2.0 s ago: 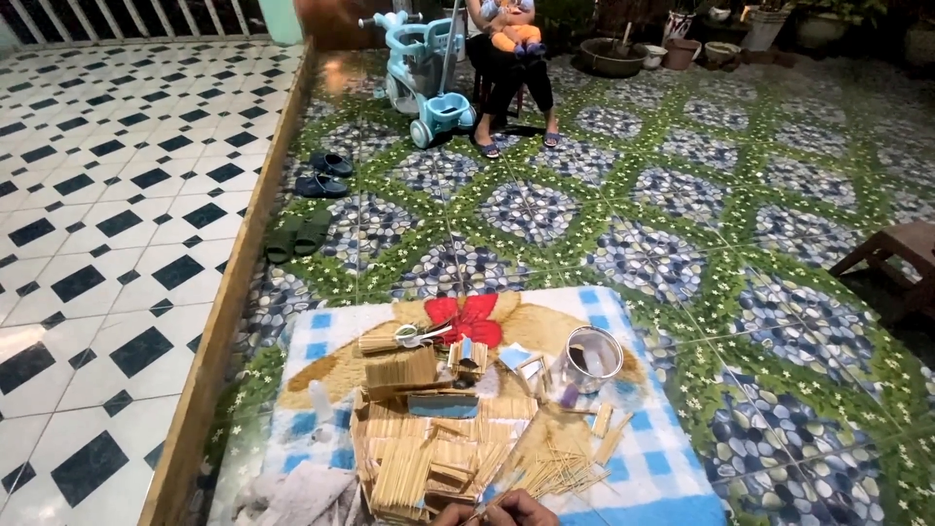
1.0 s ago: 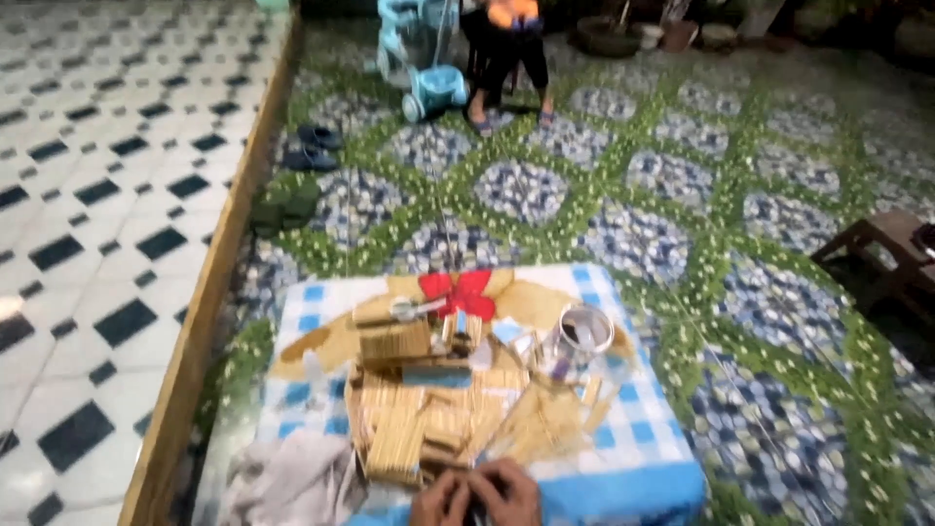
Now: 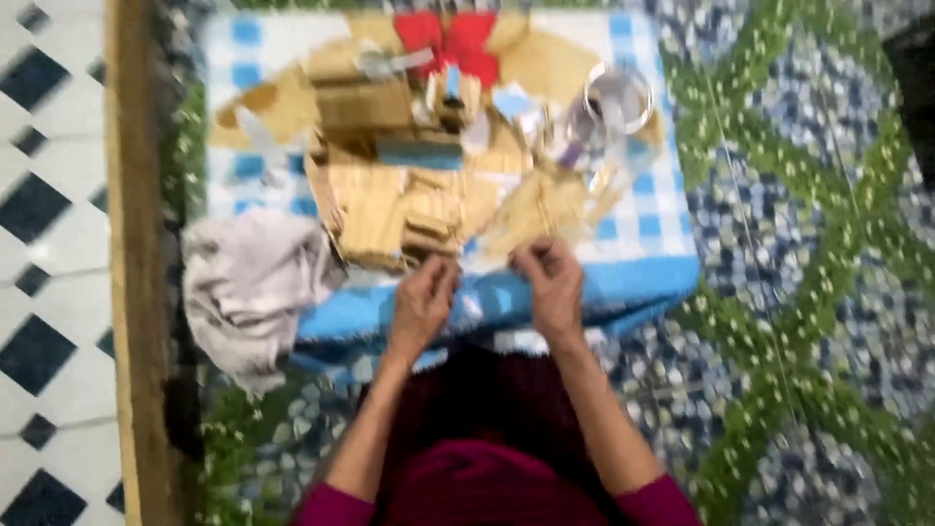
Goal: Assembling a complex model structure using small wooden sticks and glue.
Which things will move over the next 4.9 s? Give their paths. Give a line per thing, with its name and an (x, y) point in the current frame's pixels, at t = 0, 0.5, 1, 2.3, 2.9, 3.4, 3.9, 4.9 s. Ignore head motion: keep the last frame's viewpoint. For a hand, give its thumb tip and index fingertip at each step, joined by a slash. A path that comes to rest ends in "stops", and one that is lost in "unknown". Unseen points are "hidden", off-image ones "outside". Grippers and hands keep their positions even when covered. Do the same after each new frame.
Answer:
thin wooden stick: (446, 264) (450, 267) (427, 270) (423, 269) (452, 264) hidden hidden (493, 258)
right hand: (515, 249)/(523, 255) (538, 266)/(543, 267) (515, 236)/(515, 237) (507, 196)/(497, 200) (455, 272)/(461, 246) (488, 252)/(503, 265) (498, 248)/(503, 245) (501, 254)/(506, 257)

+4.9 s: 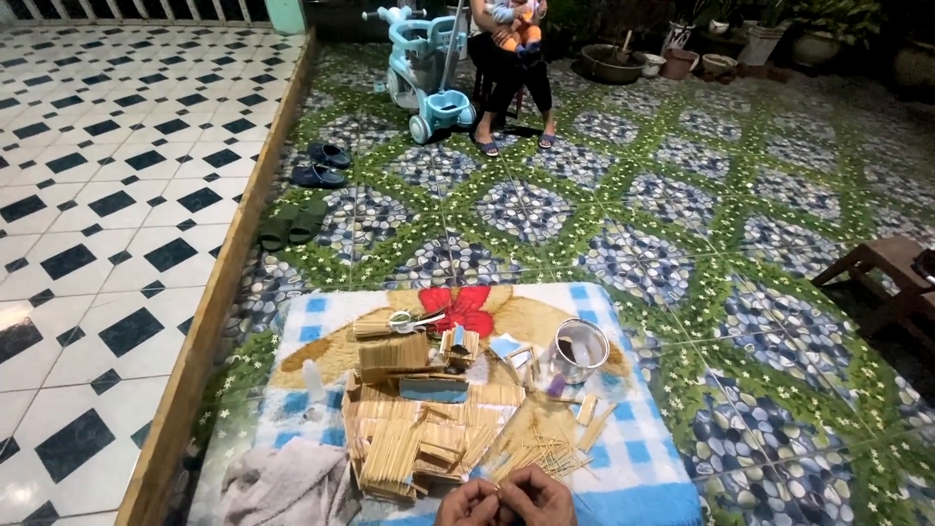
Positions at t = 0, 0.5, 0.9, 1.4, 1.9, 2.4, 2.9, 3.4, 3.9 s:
thin wooden stick: (494, 489) (498, 490) (485, 488) (467, 484) (457, 492) stops
thin wooden stick: hidden hidden hidden (526, 495) (517, 495) (504, 484) (475, 443) (468, 447) (474, 442)
left hand: (498, 497)/(500, 501) (496, 502)/(499, 502) (497, 500)/(501, 510) (468, 496)/(473, 496) (456, 494)/(461, 500) stops
right hand: (500, 486)/(505, 488) (500, 491)/(508, 495) (506, 495)/(512, 504) (529, 495)/(532, 497) (521, 499)/(524, 500) (510, 486)/(512, 487) (499, 431)/(492, 437) (479, 437)/(479, 434) (507, 458)/(501, 458)

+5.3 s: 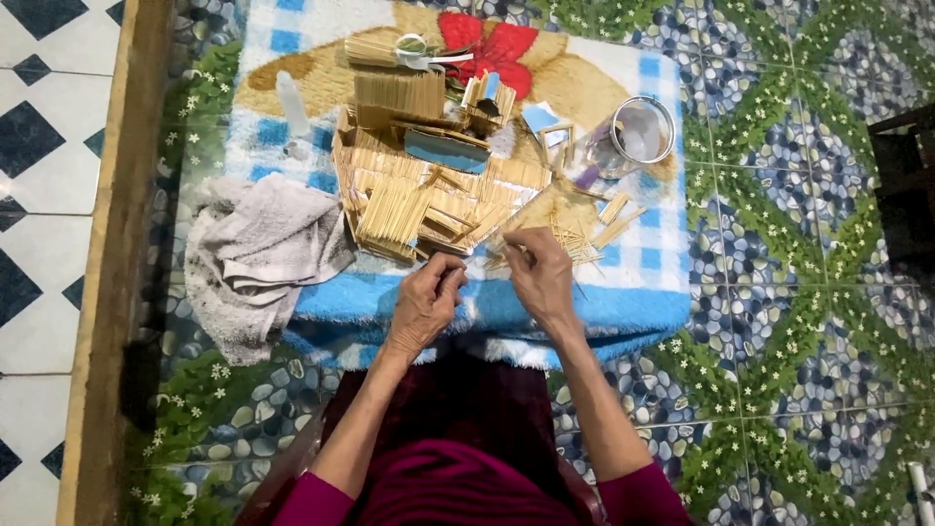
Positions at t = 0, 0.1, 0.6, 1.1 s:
thin wooden stick: (465, 263) (466, 264) (469, 261) (519, 214)
right hand: (507, 249)/(506, 241) (518, 250)/(517, 241) (471, 269)/(470, 260) (520, 220)/(518, 217)

